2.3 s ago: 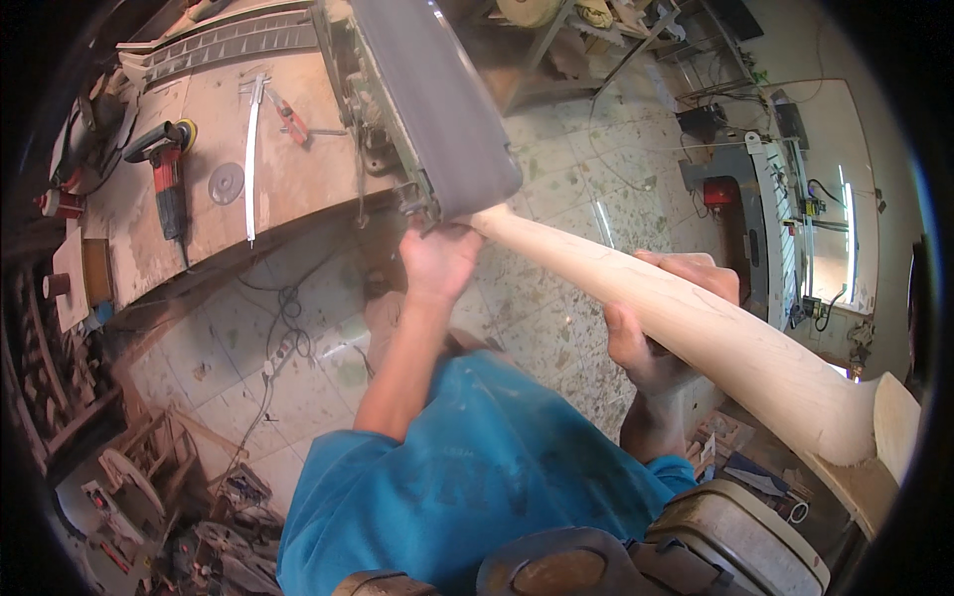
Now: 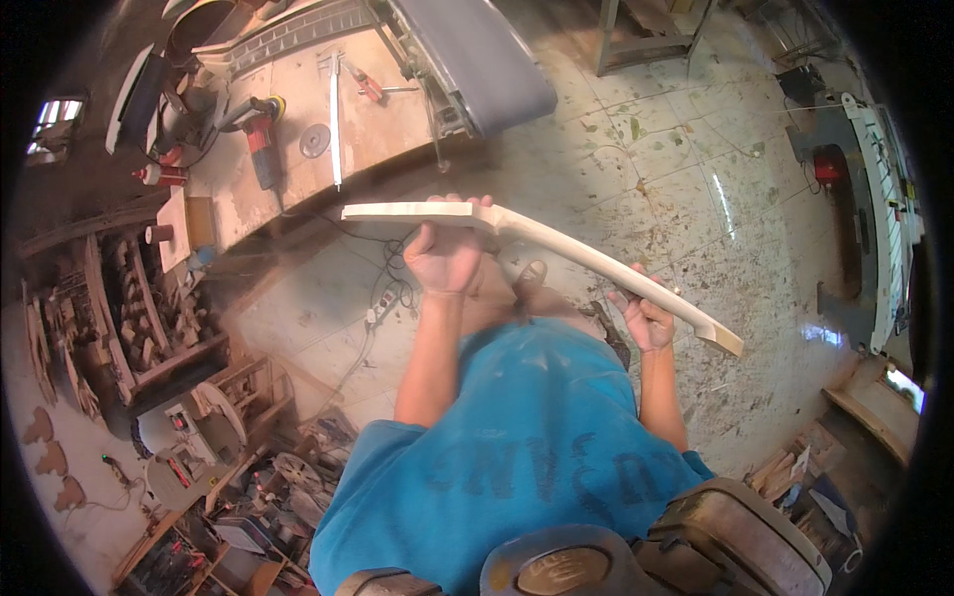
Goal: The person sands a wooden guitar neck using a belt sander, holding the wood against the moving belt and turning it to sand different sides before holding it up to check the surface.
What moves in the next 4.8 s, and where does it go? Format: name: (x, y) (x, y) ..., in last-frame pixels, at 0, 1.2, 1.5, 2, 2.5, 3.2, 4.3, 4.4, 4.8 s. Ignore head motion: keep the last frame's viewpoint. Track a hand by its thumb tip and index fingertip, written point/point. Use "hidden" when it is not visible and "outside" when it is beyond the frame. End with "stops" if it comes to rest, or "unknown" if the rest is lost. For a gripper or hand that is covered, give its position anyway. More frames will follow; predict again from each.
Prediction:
pale wooden guitar neck: (574, 250) (641, 260) (638, 243) (637, 230) (642, 230) (642, 228) (647, 222) (649, 214) (649, 213)
left hand: (420, 226)/(436, 202) (457, 136)/(514, 127) (457, 121)/(502, 108) (457, 124)/(499, 111) (450, 129)/(503, 124) (450, 133)/(502, 129) (453, 132)/(505, 124) (454, 131)/(503, 122) (459, 131)/(496, 120)
right hand: (643, 307)/(655, 278) (648, 311)/(710, 275) (608, 267)/(688, 221) (601, 241)/(684, 194) (596, 225)/(681, 178) (576, 215)/(653, 158) (565, 203)/(642, 137) (572, 196)/(653, 136) (571, 188)/(647, 128)

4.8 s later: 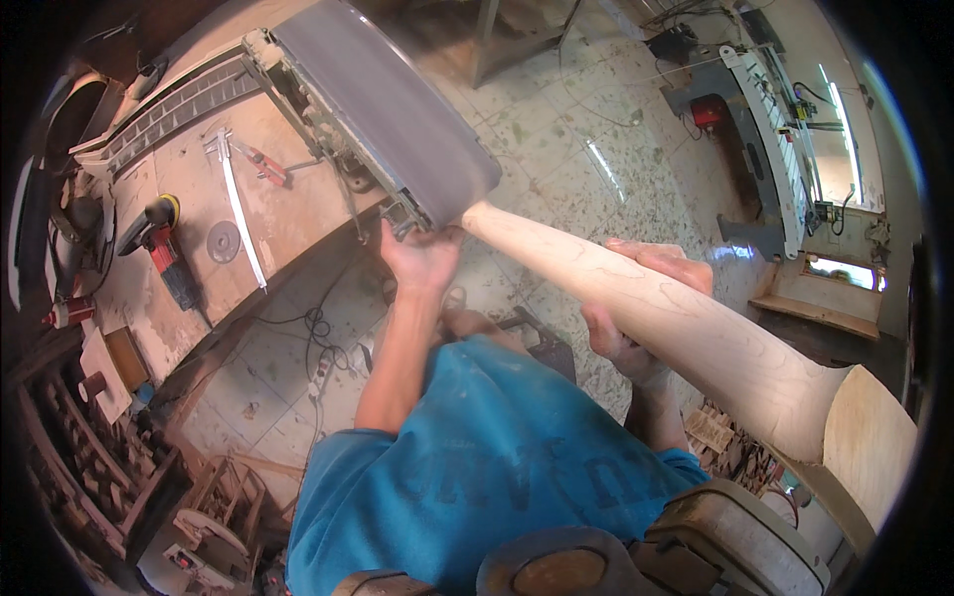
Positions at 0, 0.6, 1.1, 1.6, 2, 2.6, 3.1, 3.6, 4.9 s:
pale wooden guitar neck: (614, 283) (622, 257) (626, 247) (631, 255) (584, 268) (517, 302) (546, 310) (550, 313) (591, 296)
left hand: (389, 211)/(421, 189) (384, 213)/(433, 188) (383, 220)/(435, 195) (380, 216)/(431, 186) (385, 219)/(417, 202) (319, 342)/(374, 298) (343, 355)/(417, 303) (338, 344)/(419, 299) (379, 187)/(414, 160)
right hand: (575, 306)/(641, 253) (588, 280)/(639, 224) (612, 270)/(660, 219) (609, 283)/(655, 234) (620, 302)/(637, 259) (575, 322)/(563, 299) (587, 331)/(586, 306) (593, 333)/(587, 299) (588, 347)/(648, 302)

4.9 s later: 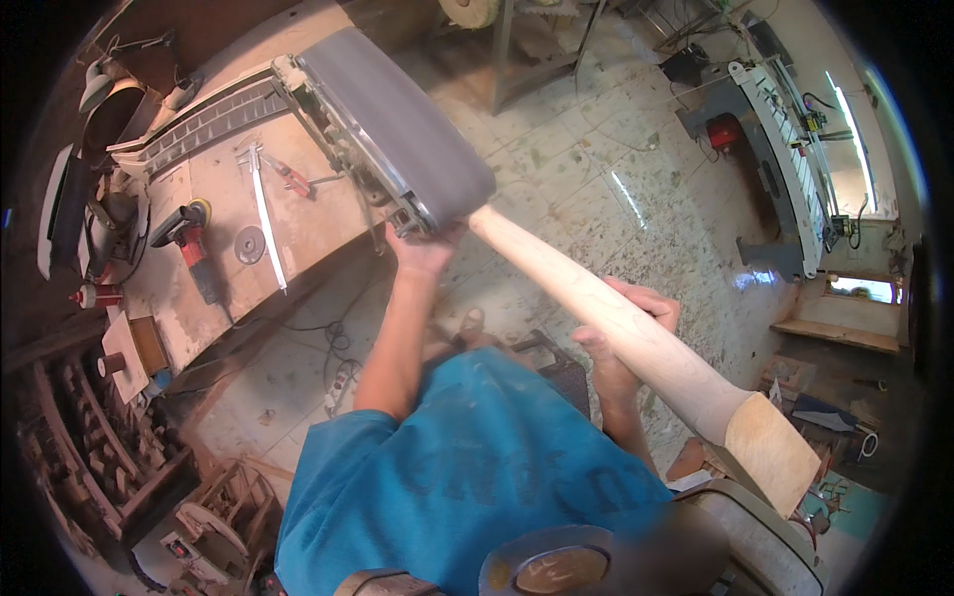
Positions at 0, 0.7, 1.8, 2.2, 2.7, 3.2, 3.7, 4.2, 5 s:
pale wooden guitar neck: (581, 295) (579, 290) (589, 295) (590, 288) (574, 275) (591, 293) (591, 291) (560, 288) (520, 274)
left hand: (391, 199)/(423, 175) (379, 208)/(424, 186) (365, 213)/(414, 192) (366, 215)/(414, 195) (382, 223)/(420, 203) (407, 223)/(441, 200) (403, 208)/(423, 191) (381, 231)/(409, 219) (338, 130)/(409, 114)
right hand: (568, 335)/(633, 295) (564, 314)/(629, 287) (551, 301)/(614, 280) (553, 291)/(613, 271) (619, 292)/(641, 269) (643, 337)/(670, 304) (584, 307)/(633, 281) (611, 310)/(623, 282) (508, 315)/(484, 274)

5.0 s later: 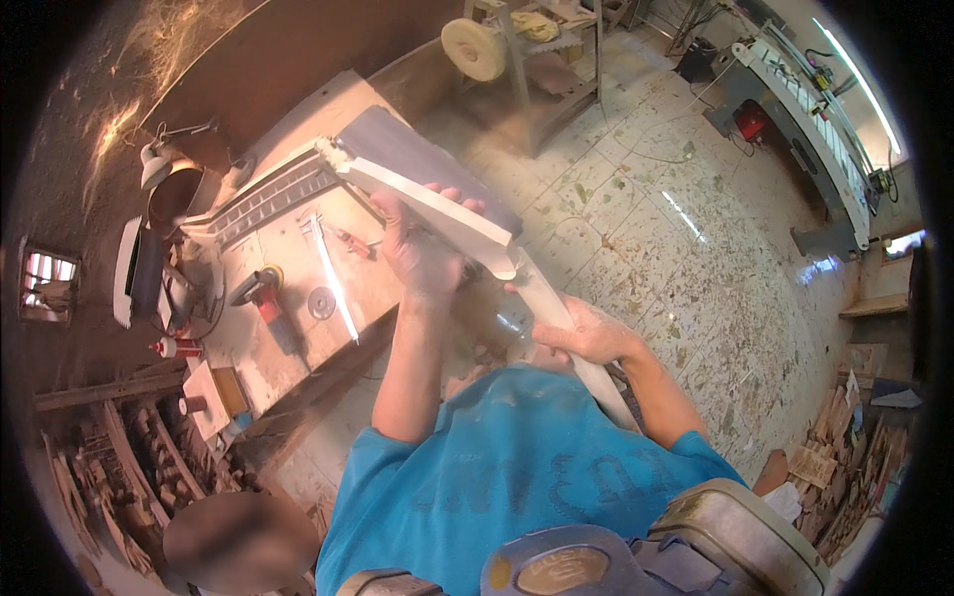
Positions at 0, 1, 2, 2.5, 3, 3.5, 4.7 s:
pale wooden guitar neck: (543, 299) (494, 120) (480, 114) (480, 117) (475, 117) (471, 115) (475, 125)
left hand: (373, 203)/(427, 181) (395, 168)/(383, 157) (394, 163)/(379, 153) (388, 169)/(370, 156) (393, 166)/(367, 161) (389, 167)/(365, 161) (389, 158)/(368, 145)
right hand: (539, 337)/(520, 306) (504, 129)/(462, 111) (496, 113)/(459, 102) (494, 119)/(456, 109) (490, 118)/(454, 108) (488, 118)/(450, 104) (498, 126)/(456, 115)

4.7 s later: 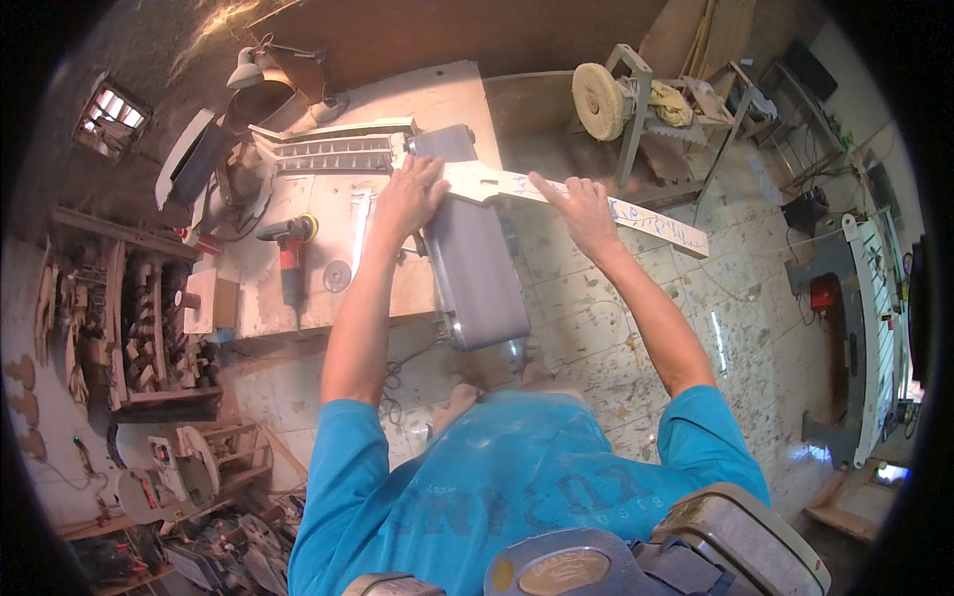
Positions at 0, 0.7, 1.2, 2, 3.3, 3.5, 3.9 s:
pale wooden guitar neck: (549, 192) (538, 174) (539, 177) (554, 187) (536, 181) (548, 177) (563, 163)
left hand: (450, 185)/(438, 161) (456, 189)/(428, 170) (454, 192)/(427, 172) (476, 192)/(453, 163) (452, 196)/(424, 172) (468, 192)/(439, 170) (496, 184)/(460, 165)
right hand: (573, 203)/(534, 175) (568, 184)/(529, 161) (569, 188)/(530, 164) (593, 201)/(558, 178) (575, 189)/(535, 169) (585, 185)/(548, 164) (596, 165)/(562, 148)

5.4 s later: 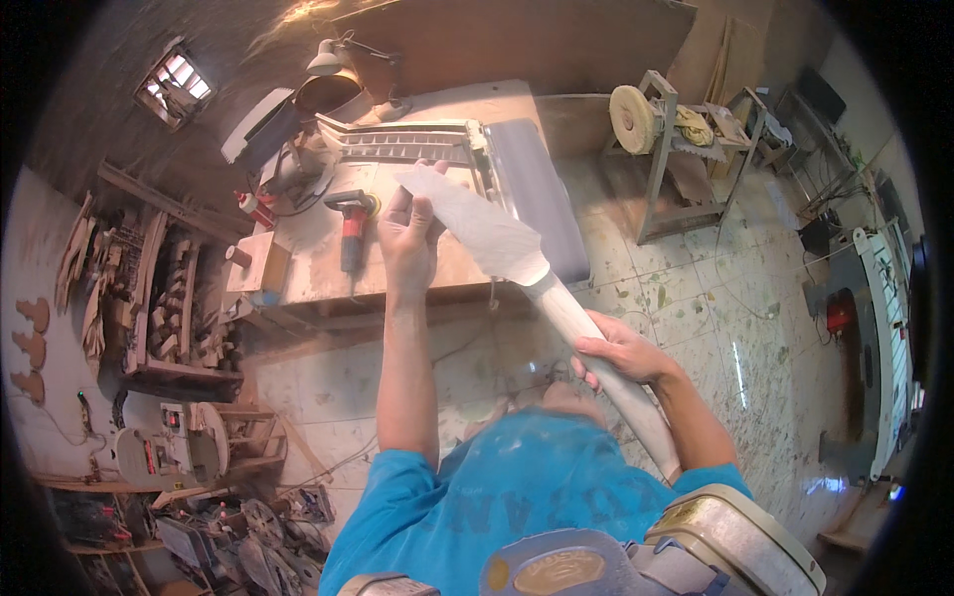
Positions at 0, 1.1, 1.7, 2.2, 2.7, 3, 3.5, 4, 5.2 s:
pale wooden guitar neck: (560, 305) (572, 344) (551, 341) (531, 338) (521, 346) (519, 356) (511, 349) (511, 350) (524, 373)
left hand: (420, 197)/(423, 165) (461, 260)/(476, 235) (423, 248)/(449, 220) (398, 254)/(424, 227) (387, 263)/(418, 237) (383, 265)/(418, 234) (379, 280)/(422, 270) (382, 282)/(423, 272) (381, 286)/(438, 267)
right hand: (578, 341)/(564, 330) (564, 360)/(574, 345) (551, 369)/(564, 354) (534, 373)/(553, 359) (526, 374)/(533, 372) (524, 381)/(529, 384) (527, 386)/(537, 363) (529, 388)/(535, 359) (529, 391)/(533, 400)

